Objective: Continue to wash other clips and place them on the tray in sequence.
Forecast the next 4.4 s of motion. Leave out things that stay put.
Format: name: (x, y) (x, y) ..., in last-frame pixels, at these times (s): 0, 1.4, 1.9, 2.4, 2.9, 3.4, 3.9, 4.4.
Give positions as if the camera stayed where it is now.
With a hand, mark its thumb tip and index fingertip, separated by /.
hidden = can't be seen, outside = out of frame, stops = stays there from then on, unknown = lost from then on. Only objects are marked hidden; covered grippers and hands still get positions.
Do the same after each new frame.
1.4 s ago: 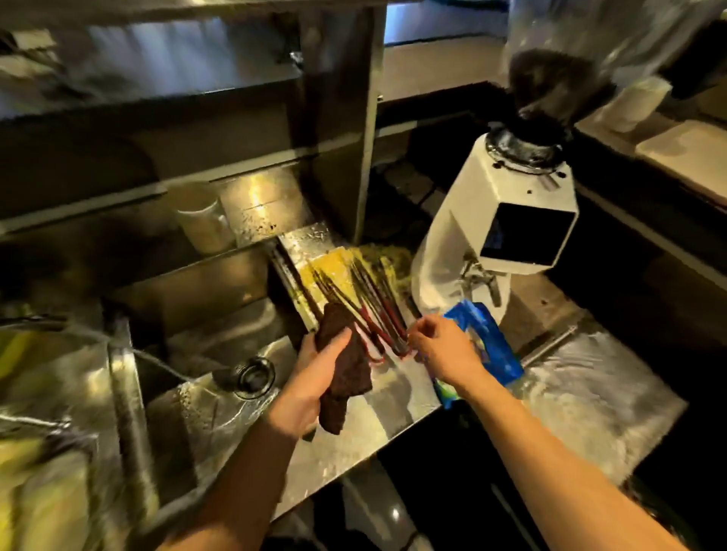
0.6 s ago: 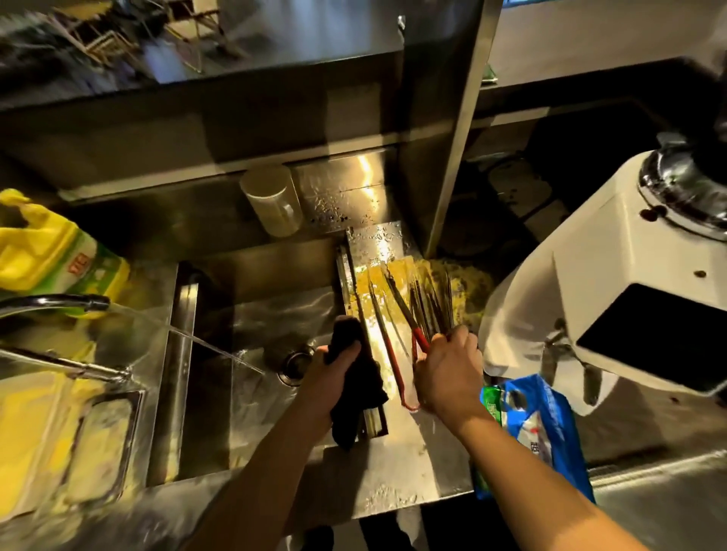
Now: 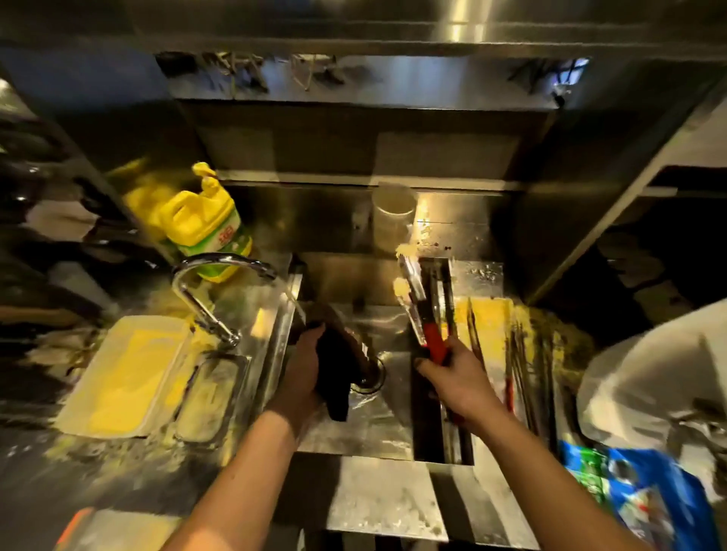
dark brown cloth: (338, 364) (317, 328) (321, 327) (310, 326) (312, 324) (310, 320) (323, 362) (382, 371)
red-handled metal tongs: (428, 326) (335, 334) (384, 341) (353, 344) (339, 345) (346, 343) (388, 349) (448, 365)
left hand: (327, 327)/(345, 336) (314, 296)/(316, 300) (319, 306)/(329, 313) (305, 304)/(321, 306) (315, 300)/(311, 300) (293, 291)/(294, 292) (332, 344)/(329, 346) (398, 353)/(399, 341)
right hand: (418, 363)/(425, 355) (341, 376)/(337, 367) (363, 366)/(387, 344) (357, 383)/(355, 369) (339, 381)/(337, 376) (352, 383)/(355, 372) (384, 375)/(385, 378) (449, 411)/(471, 392)

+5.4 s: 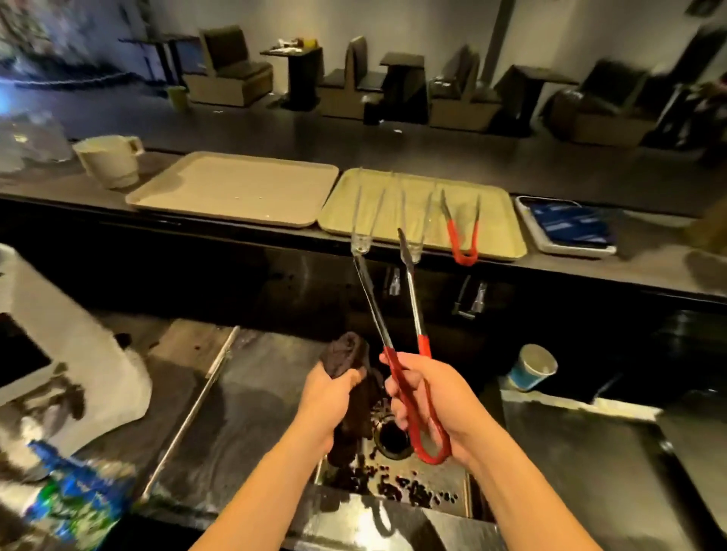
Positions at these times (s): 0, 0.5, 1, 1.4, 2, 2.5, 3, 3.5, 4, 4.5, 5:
dark brown cloth: (352, 386) (404, 361) (402, 346) (379, 347) (143, 458) outside outside outside outside outside outside
red-handled metal tongs: (406, 347) (516, 244) (498, 240) (490, 224) hidden hidden hidden hidden hidden hidden hidden
left hand: (362, 374)/(359, 362) (415, 349)/(409, 331) (412, 336)/(406, 319) (389, 338)/(386, 327) (149, 430)/(149, 420) outside outside outside outside unknown
right hand: (393, 357)/(376, 366) (515, 254)/(500, 268) (489, 246)/(516, 247) (475, 233)/(491, 241) (171, 414)/(178, 423) outside outside outside outside outside outside

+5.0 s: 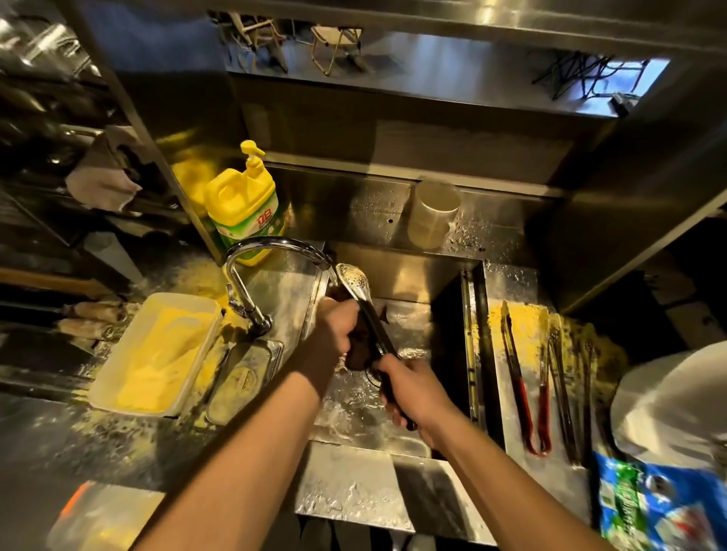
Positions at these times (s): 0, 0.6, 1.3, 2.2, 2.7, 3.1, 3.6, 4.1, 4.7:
dark brown cloth: (361, 339) (354, 333) (354, 332) (346, 328) (359, 340) (346, 338) (345, 333) (344, 338) (437, 365)
perforated steel tongs: (375, 332) (375, 332) (432, 327) (398, 340) (384, 333) (376, 336) (393, 343) (428, 329) (512, 341)
left hand: (367, 312)/(368, 305) (346, 309)/(351, 299) (349, 312)/(353, 311) (338, 307)/(346, 303) (369, 313)/(368, 306) (348, 311)/(355, 310) (352, 297)/(343, 296) (351, 317)/(349, 322) (460, 352)/(463, 343)
right hand: (378, 362)/(378, 382) (383, 362)/(383, 383) (428, 348)/(422, 349) (403, 386)/(401, 374) (402, 378)/(395, 379) (392, 381)/(386, 378) (421, 394)/(414, 390) (433, 368)/(429, 367) (525, 417)/(515, 413)

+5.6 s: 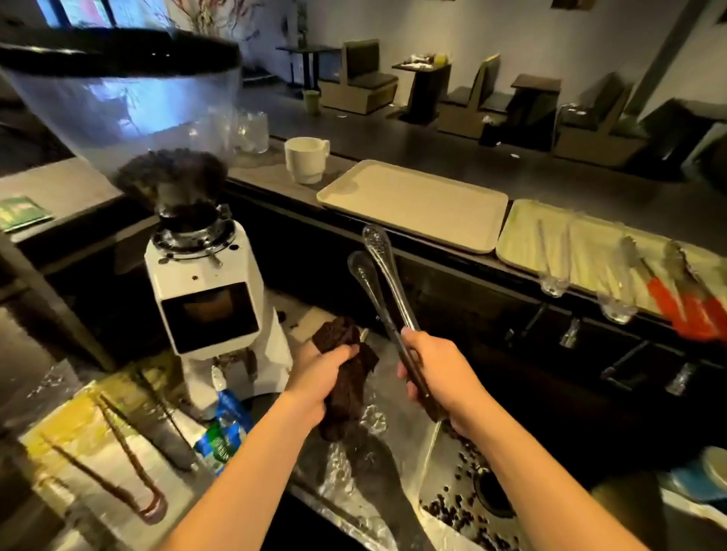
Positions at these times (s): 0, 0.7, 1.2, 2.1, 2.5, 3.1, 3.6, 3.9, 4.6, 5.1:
dark brown cloth: (345, 375) (394, 325) (381, 338) (46, 543) (47, 542) (55, 510) outside outside outside outside
perforated steel tongs: (395, 318) (466, 223) (475, 216) hidden hidden hidden hidden hidden hidden hidden
perforated steel tongs: (153, 426) (153, 426) (153, 426) (153, 426) (155, 421) (135, 393) outside outside outside outside
left hand: (358, 348)/(355, 339) (406, 303)/(401, 292) (393, 313)/(388, 305) (63, 503)/(63, 479) (62, 506)/(52, 490) (57, 480)/(48, 472) outside outside outside outside
right hand: (402, 331)/(396, 365) (468, 249)/(477, 250) (450, 226)/(479, 225) (119, 465)/(127, 472) (148, 450)/(159, 442) (126, 420)/(140, 425) outside outside outside outside

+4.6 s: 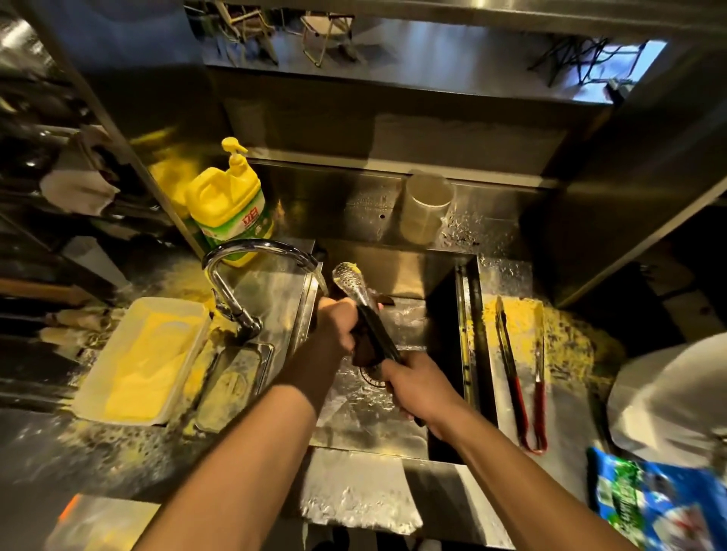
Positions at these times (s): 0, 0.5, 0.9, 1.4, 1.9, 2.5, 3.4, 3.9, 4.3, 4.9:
dark brown cloth: (366, 339) (342, 319) (345, 318) (339, 328) (350, 325) (341, 336) (446, 377) outside outside outside
perforated steel tongs: (377, 332) (428, 329) (410, 337) (370, 336) (373, 329) (428, 336) (530, 360) outside hidden hidden
left hand: (365, 310)/(362, 297) (334, 294)/(333, 299) (333, 294)/(343, 300) (331, 298)/(334, 283) (345, 301)/(341, 288) (341, 312)/(344, 310) (467, 352)/(469, 343) outside outside outside
right hand: (380, 365)/(380, 377) (437, 351)/(433, 375) (402, 355)/(410, 346) (386, 377)/(379, 371) (382, 367)/(376, 365) (434, 375)/(423, 359) (542, 431)/(543, 382) outside outside outside

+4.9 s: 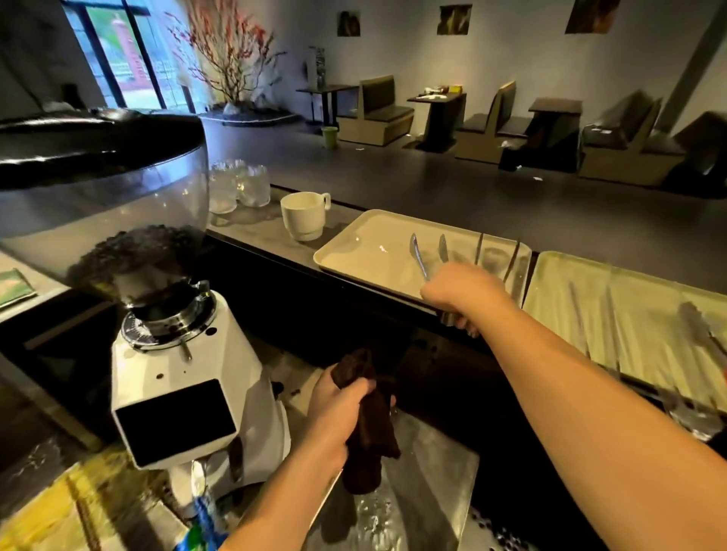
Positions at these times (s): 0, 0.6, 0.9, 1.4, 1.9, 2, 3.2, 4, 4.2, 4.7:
dark brown cloth: (368, 423) (346, 435) (268, 509) outside outside outside outside outside outside outside
perforated steel tongs: (437, 276) (428, 267) (417, 279) hidden hidden hidden hidden hidden hidden hidden
red-handled metal tongs: (77, 517) (77, 517) (77, 517) (77, 517) outside outside outside outside outside outside
left hand: (372, 386)/(367, 366) (350, 398)/(345, 381) (282, 466)/(284, 459) outside outside outside outside outside outside outside
right hand: (435, 292)/(443, 300) (402, 301)/(414, 309) (309, 431)/(320, 441) outside outside outside outside outside outside outside

